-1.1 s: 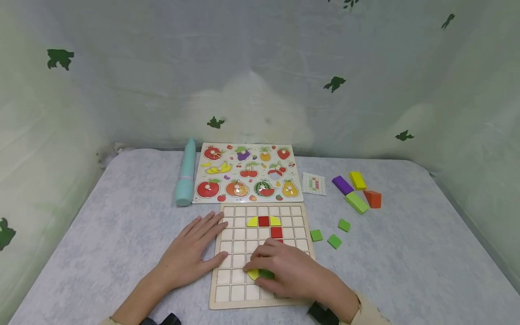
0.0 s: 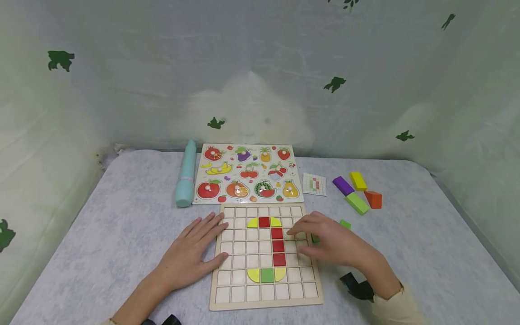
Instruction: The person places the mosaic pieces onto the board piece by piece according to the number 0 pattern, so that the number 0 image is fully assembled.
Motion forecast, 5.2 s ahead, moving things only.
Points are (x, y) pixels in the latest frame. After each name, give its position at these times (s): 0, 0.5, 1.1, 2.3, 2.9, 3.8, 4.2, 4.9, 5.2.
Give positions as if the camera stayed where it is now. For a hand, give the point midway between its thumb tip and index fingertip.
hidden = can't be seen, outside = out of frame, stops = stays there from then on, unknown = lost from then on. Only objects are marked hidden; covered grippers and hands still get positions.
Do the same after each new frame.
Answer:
green square mosaic piece: (315, 237) (316, 236) (308, 232) (252, 260) stops
green square mosaic piece: (345, 224) (345, 224) (345, 224) (345, 224) (345, 224) (345, 224) (344, 225) (304, 220) (279, 227)
right hand: (285, 243) (305, 236) (299, 233) (245, 265) (271, 244) (329, 221) (335, 227) (295, 222) (270, 229)

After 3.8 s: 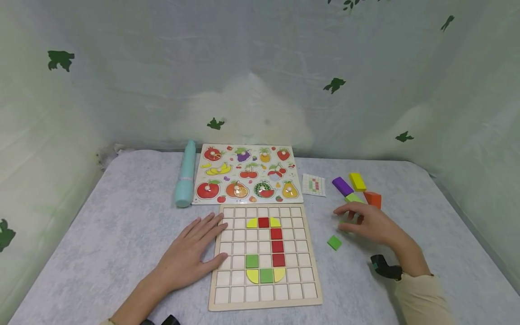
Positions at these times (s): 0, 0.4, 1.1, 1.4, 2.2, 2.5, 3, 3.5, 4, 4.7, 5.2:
green square mosaic piece: (343, 227) (344, 225) (303, 221) (279, 228) (252, 248) stops
green square mosaic piece: (334, 243) (334, 243) (334, 243) (334, 243) (334, 243) (334, 243) (334, 243) (334, 241) (315, 232) (264, 229) (252, 234)
right hand: (329, 222) (334, 227) (294, 222) (269, 230) (246, 249) (265, 243) (308, 240) (326, 242) (306, 235) (257, 230) (244, 237)

